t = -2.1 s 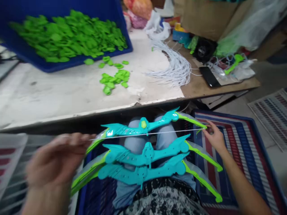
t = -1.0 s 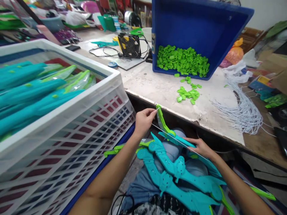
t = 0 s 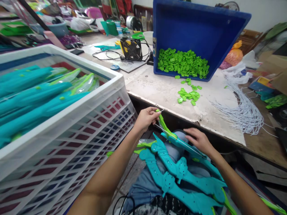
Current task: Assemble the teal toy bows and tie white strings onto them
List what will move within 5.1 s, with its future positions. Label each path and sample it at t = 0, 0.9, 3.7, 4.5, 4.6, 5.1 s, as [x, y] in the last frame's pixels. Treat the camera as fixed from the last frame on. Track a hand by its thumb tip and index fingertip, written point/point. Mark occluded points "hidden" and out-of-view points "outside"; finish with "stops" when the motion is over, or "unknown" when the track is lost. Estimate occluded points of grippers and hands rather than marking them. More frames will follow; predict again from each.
teal toy bow with green tips: [186, 146] [174, 153] [214, 169] [201, 163] [201, 165] [204, 162]
white string: [185, 146] [167, 141] [227, 175] [214, 168] [214, 169] [220, 169]
left hand: [164, 112]/[160, 112] [156, 123]/[158, 125] [164, 125]/[162, 122] [162, 122]/[160, 123] [161, 122]/[160, 122] [162, 120]/[162, 121]
right hand: [184, 137]/[181, 131] [166, 99]/[168, 101] [164, 119]/[162, 121] [164, 122]/[161, 124] [166, 123]/[164, 124] [166, 119]/[165, 123]

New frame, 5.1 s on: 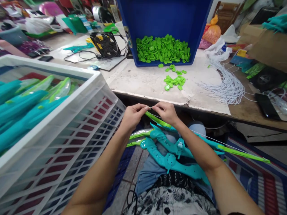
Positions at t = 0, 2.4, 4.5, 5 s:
teal toy bow with green tips: [194, 135] [178, 93] outside hidden
teal toy bow with green tips: [180, 148] [180, 148] [180, 148] [182, 138]
white string: [206, 137] [195, 129] hidden hidden
right hand: [153, 106]/[154, 110] [251, 135]/[255, 119] [186, 156]/[184, 144] [195, 142]/[190, 135]

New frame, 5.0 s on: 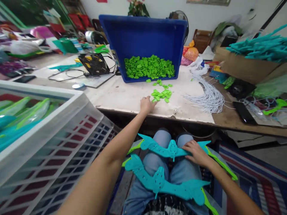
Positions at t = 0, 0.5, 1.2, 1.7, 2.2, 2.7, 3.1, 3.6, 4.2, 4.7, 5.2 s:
teal toy bow with green tips: [173, 151] [171, 148] [173, 148] [177, 141] [174, 143] [175, 143] [176, 142] [176, 137] [176, 140] stops
small green plastic cap: hidden [171, 109] [187, 113] [187, 112] [176, 141] [177, 143] [176, 142] hidden hidden hidden hidden
small green plastic cap: hidden [170, 108] [170, 108] [170, 108] [170, 108] [170, 108] [170, 108] [177, 110] [178, 131] [177, 142] [176, 144]
left hand: [156, 102]/[151, 98] [171, 112]/[173, 107] [172, 139]/[172, 134] [177, 140]/[174, 141] unknown
right hand: [186, 155]/[180, 147] [174, 111]/[173, 107] [187, 109]/[185, 109] [186, 116]/[185, 115] [176, 144]/[174, 143] [174, 144]/[175, 133] [176, 129]/[175, 126] [176, 106]/[174, 108] [178, 133]/[177, 130] [177, 144]/[176, 141] [176, 146]/[177, 136]

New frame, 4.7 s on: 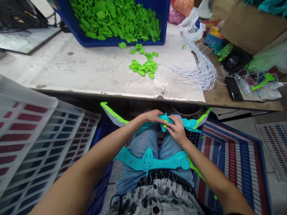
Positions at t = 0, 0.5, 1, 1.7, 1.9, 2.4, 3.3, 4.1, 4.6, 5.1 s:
teal toy bow with green tips: [165, 123] [165, 124] [161, 128] stops
teal toy bow with green tips: [148, 161] [148, 161] [149, 163] [162, 149] [162, 149] [162, 153] [161, 150] [163, 158] [162, 154] [164, 155]
small green plastic cap: hidden hidden [150, 75] [177, 90] [179, 91] [163, 153] [161, 151] [163, 154] hidden hidden
small green plastic cap: hidden hidden hidden hidden hidden hidden hidden [153, 70] [168, 89] [171, 94]
left hand: [167, 123]/[163, 122] [164, 126]/[165, 119] [151, 160]/[155, 148] [164, 151]/[163, 136] [162, 149]/[160, 145] [165, 147]/[160, 148] [163, 147]/[160, 146] [156, 168]/[162, 150] [160, 155]/[157, 155] [165, 151]/[161, 154]
right hand: [165, 127]/[165, 124] [164, 129]/[165, 118] [151, 76]/[150, 76] [178, 92]/[175, 89] [179, 94]/[175, 92] [164, 158]/[162, 154] [160, 152]/[162, 136] [153, 72]/[154, 69] [172, 86]/[171, 89] [168, 95]/[169, 92]

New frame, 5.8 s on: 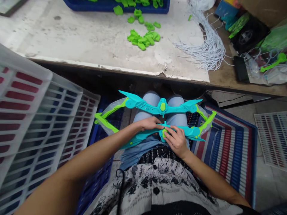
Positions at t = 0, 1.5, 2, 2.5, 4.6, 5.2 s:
teal toy bow with green tips: [165, 133] [160, 132] [160, 131] [160, 131] [156, 131] [156, 138]
small green plastic cap: [165, 133] [160, 130] [156, 133] stops
white string: hidden [211, 67] [223, 71] [216, 104] [178, 146] [178, 146]
left hand: [167, 129]/[162, 131] [156, 137]/[164, 133] [170, 113]/[172, 110] [198, 148]/[199, 147] [148, 131]/[147, 128] [173, 120]/[172, 121]
right hand: [165, 137]/[161, 133] [208, 76]/[206, 74] [220, 82]/[218, 83] [219, 147]/[217, 148] [222, 96]/[218, 94] [220, 78]/[219, 79]

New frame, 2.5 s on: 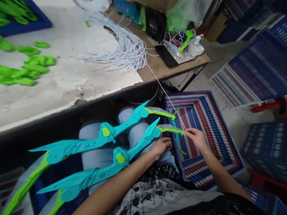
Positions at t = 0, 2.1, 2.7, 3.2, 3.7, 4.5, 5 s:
teal toy bow with green tips: [120, 160] [117, 162] [124, 166] stops
white string: [165, 94] [156, 153] stops
white string: hidden hidden [146, 65] [157, 81] [170, 86] [165, 89] [117, 134]
left hand: [171, 142]/[173, 140] [102, 172]/[103, 166] [123, 142]/[126, 140] [168, 111]/[166, 117] [164, 124]/[166, 126] [167, 122]/[166, 124] outside
right hand: [184, 131]/[185, 131] [160, 88]/[158, 86] [148, 73]/[148, 73] [162, 105]/[162, 101] [179, 118]/[178, 119] [173, 120]/[174, 112] [174, 119]/[177, 110]

